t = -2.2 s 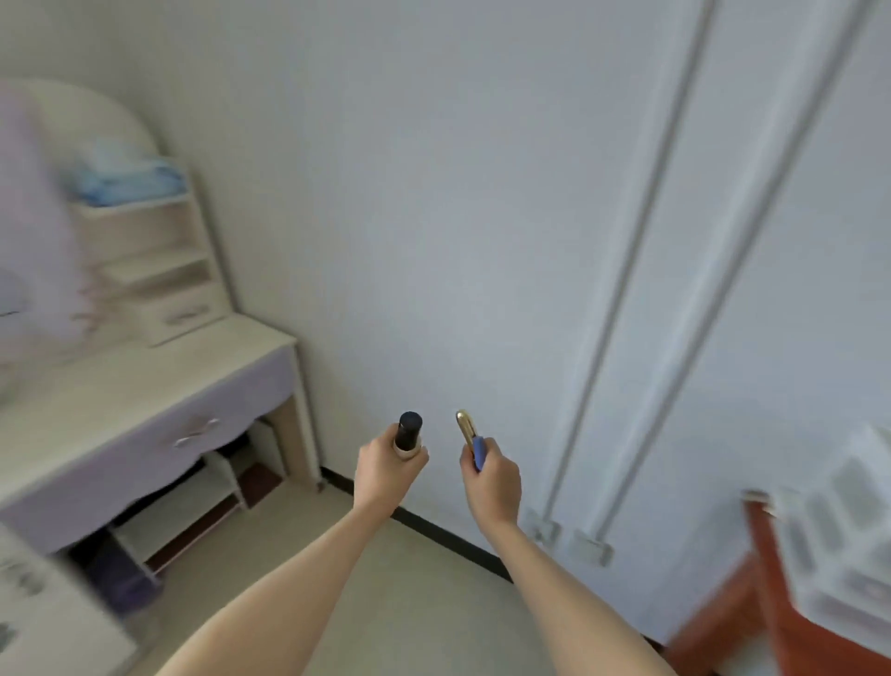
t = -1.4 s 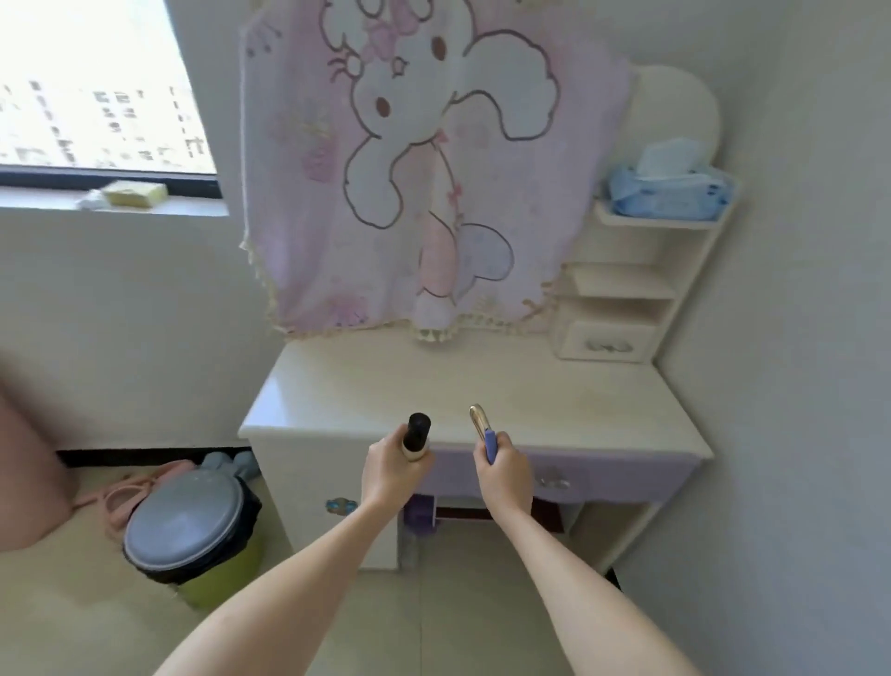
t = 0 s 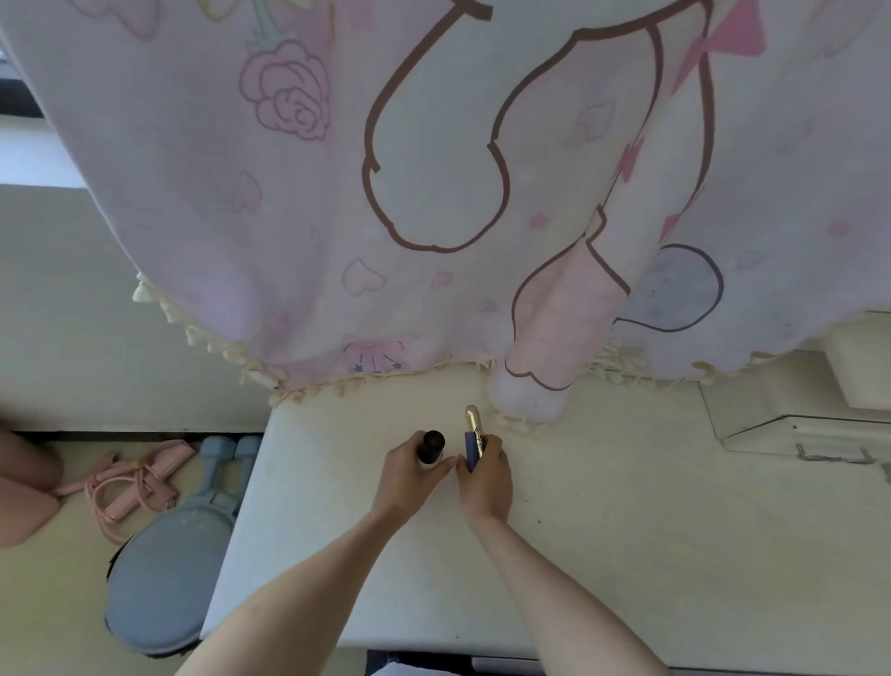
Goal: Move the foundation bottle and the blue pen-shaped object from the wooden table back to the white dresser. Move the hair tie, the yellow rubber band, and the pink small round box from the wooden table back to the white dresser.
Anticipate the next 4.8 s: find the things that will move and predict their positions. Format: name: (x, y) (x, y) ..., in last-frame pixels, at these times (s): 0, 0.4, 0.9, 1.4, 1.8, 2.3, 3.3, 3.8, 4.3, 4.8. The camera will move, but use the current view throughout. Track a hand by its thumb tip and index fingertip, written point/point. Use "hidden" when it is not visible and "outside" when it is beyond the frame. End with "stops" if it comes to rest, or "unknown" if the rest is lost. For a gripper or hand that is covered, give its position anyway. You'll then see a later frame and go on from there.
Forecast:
foundation bottle with black cap: (430, 449) (419, 466) (441, 471) (446, 462) stops
blue and gold cosmetic pens: (473, 438) (466, 443) (471, 460) stops
left hand: (455, 460)/(436, 454) (431, 479)/(423, 455) (444, 490)/(437, 468) (451, 478)/(438, 452) (428, 530)/(412, 468) (430, 591)/(450, 523) unknown
right hand: (462, 461)/(478, 449) (459, 462)/(473, 443) (491, 475)/(482, 448) (462, 532)/(460, 486) (468, 546)/(470, 490) (480, 560)/(515, 512) unknown

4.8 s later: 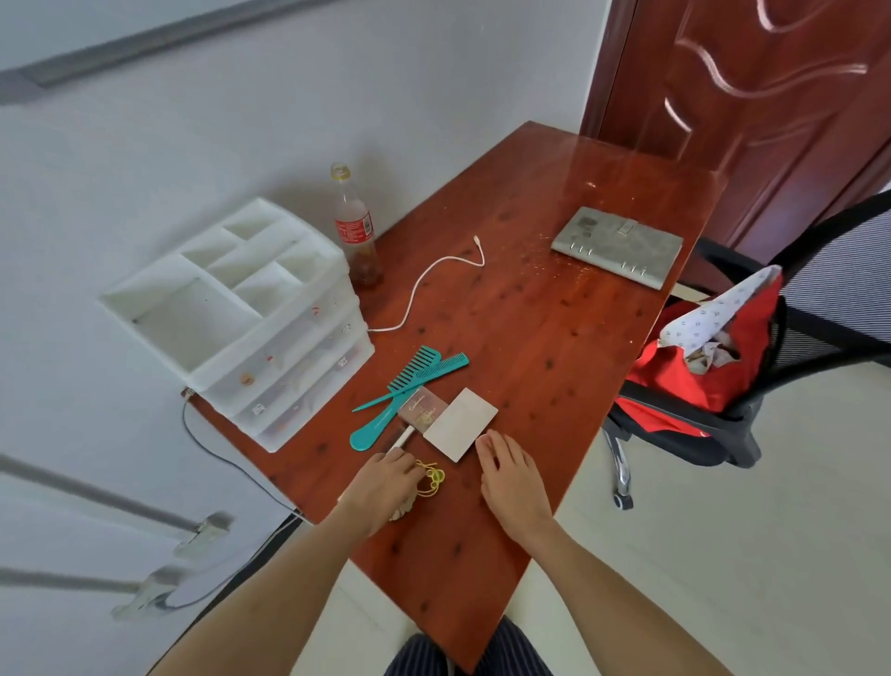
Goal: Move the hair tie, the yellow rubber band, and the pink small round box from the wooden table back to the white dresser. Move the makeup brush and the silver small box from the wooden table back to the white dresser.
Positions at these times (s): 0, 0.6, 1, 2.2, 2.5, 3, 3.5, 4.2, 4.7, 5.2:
cream hair tie with yellow rubber band: (422, 484) (363, 479) (108, 654) hidden hidden hidden hidden hidden hidden hidden
left hand: (410, 479)/(429, 458) (353, 458)/(355, 452) (69, 665)/outside unknown
right hand: (488, 494)/(485, 449) (410, 446)/(407, 422) (167, 576)/(191, 570) unknown

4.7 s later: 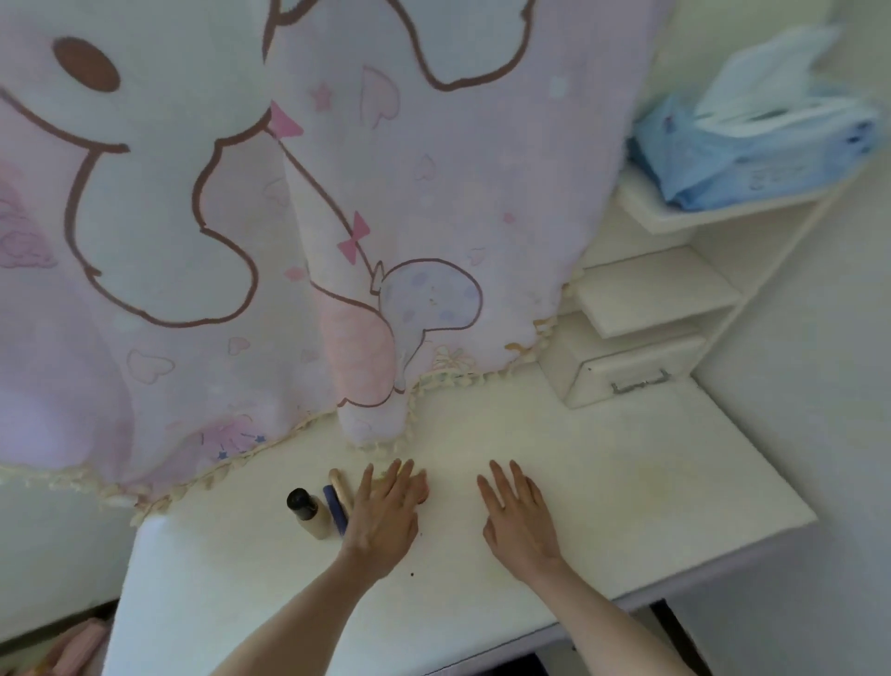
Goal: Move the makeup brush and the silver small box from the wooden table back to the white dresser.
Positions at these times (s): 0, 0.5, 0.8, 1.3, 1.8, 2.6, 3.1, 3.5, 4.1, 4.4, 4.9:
left hand: (407, 523)/(408, 503) outside/(732, 635) unknown
right hand: (495, 536)/(492, 505) outside unknown

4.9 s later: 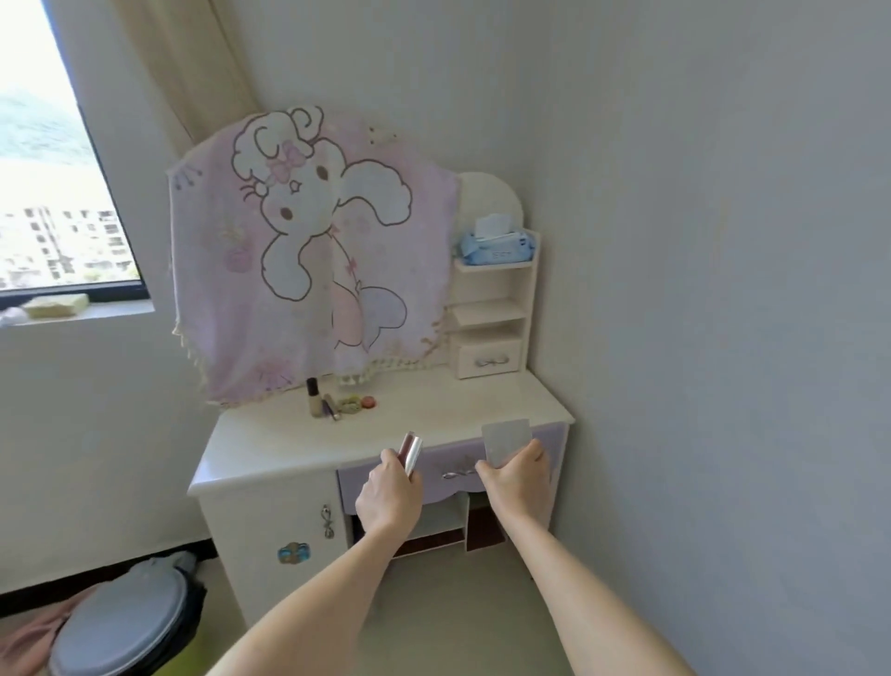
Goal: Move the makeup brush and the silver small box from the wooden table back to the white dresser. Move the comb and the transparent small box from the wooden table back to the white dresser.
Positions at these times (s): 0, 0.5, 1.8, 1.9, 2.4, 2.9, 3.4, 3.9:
slim silver and brown makeup brushes: (409, 454) (391, 380) (393, 399) (395, 401) (381, 404) (376, 399) (376, 399) hidden
flat silver box: (507, 440) (461, 360) (413, 373) (412, 372) (397, 376) (400, 369) (400, 369) hidden
left hand: (406, 467)/(398, 467) (392, 382)/(383, 382) (394, 394)/(386, 393) (396, 395)/(387, 394) (392, 414)/(386, 408) (391, 397)/(385, 404) (458, 357)/(467, 339) (608, 425)/(643, 397)
right hand: (482, 461)/(523, 449) (448, 380)/(474, 367) (420, 402)/(418, 385) (419, 402)/(416, 384) (408, 415)/(401, 399) (413, 407)/(408, 390) (477, 382)/(490, 367) (629, 456)/(676, 454)

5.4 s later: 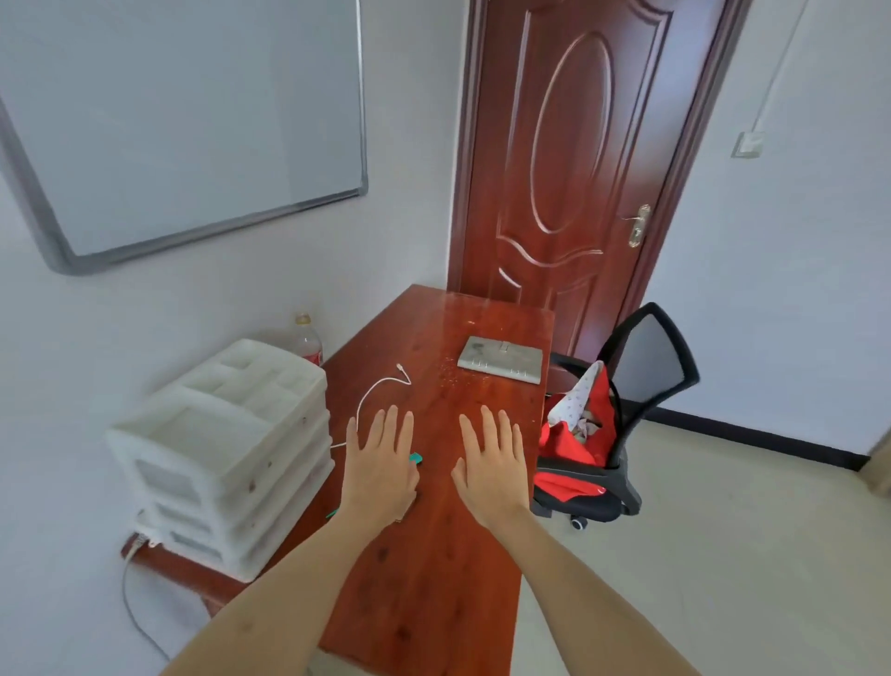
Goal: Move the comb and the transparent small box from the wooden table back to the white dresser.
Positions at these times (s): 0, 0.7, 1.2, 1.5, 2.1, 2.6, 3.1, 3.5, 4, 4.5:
teal combs: (415, 459) (415, 459) (388, 478) (379, 483) (340, 465) outside hidden hidden hidden hidden
small transparent pinkish box: hidden (389, 487) (437, 470) (436, 464) (409, 436) outside hidden hidden hidden hidden
left hand: (422, 458)/(411, 406) (379, 483)/(367, 462) (379, 476)/(378, 448) (381, 469)/(385, 458) (359, 456)/(332, 453) outside unknown
right hand: (455, 467)/(464, 428) (383, 530)/(391, 499) (443, 502)/(446, 481) (440, 502)/(440, 459) (399, 470)/(396, 435) outside unknown

